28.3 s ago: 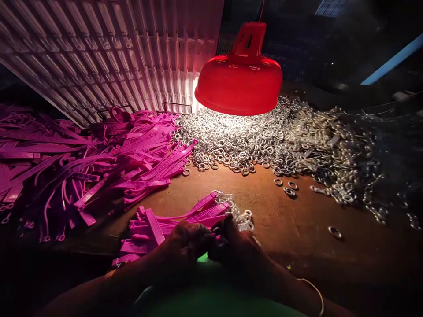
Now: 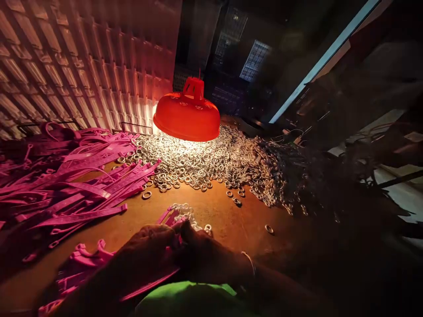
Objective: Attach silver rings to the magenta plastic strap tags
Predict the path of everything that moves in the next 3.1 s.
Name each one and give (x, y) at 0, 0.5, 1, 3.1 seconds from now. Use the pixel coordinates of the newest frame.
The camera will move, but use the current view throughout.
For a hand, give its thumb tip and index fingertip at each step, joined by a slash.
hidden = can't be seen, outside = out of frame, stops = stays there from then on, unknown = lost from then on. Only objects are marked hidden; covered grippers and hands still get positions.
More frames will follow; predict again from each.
magenta plastic strap tag: (173, 251) (175, 254) (175, 261) hidden
silver ring: hidden (179, 243) (174, 256) hidden
left hand: (183, 232)/(176, 249) (173, 245)/(163, 269) (173, 264)/(168, 287) (87, 194)/(96, 187)
right hand: (172, 265)/(171, 243) (178, 263)/(176, 261) (169, 288)/(168, 267) unknown

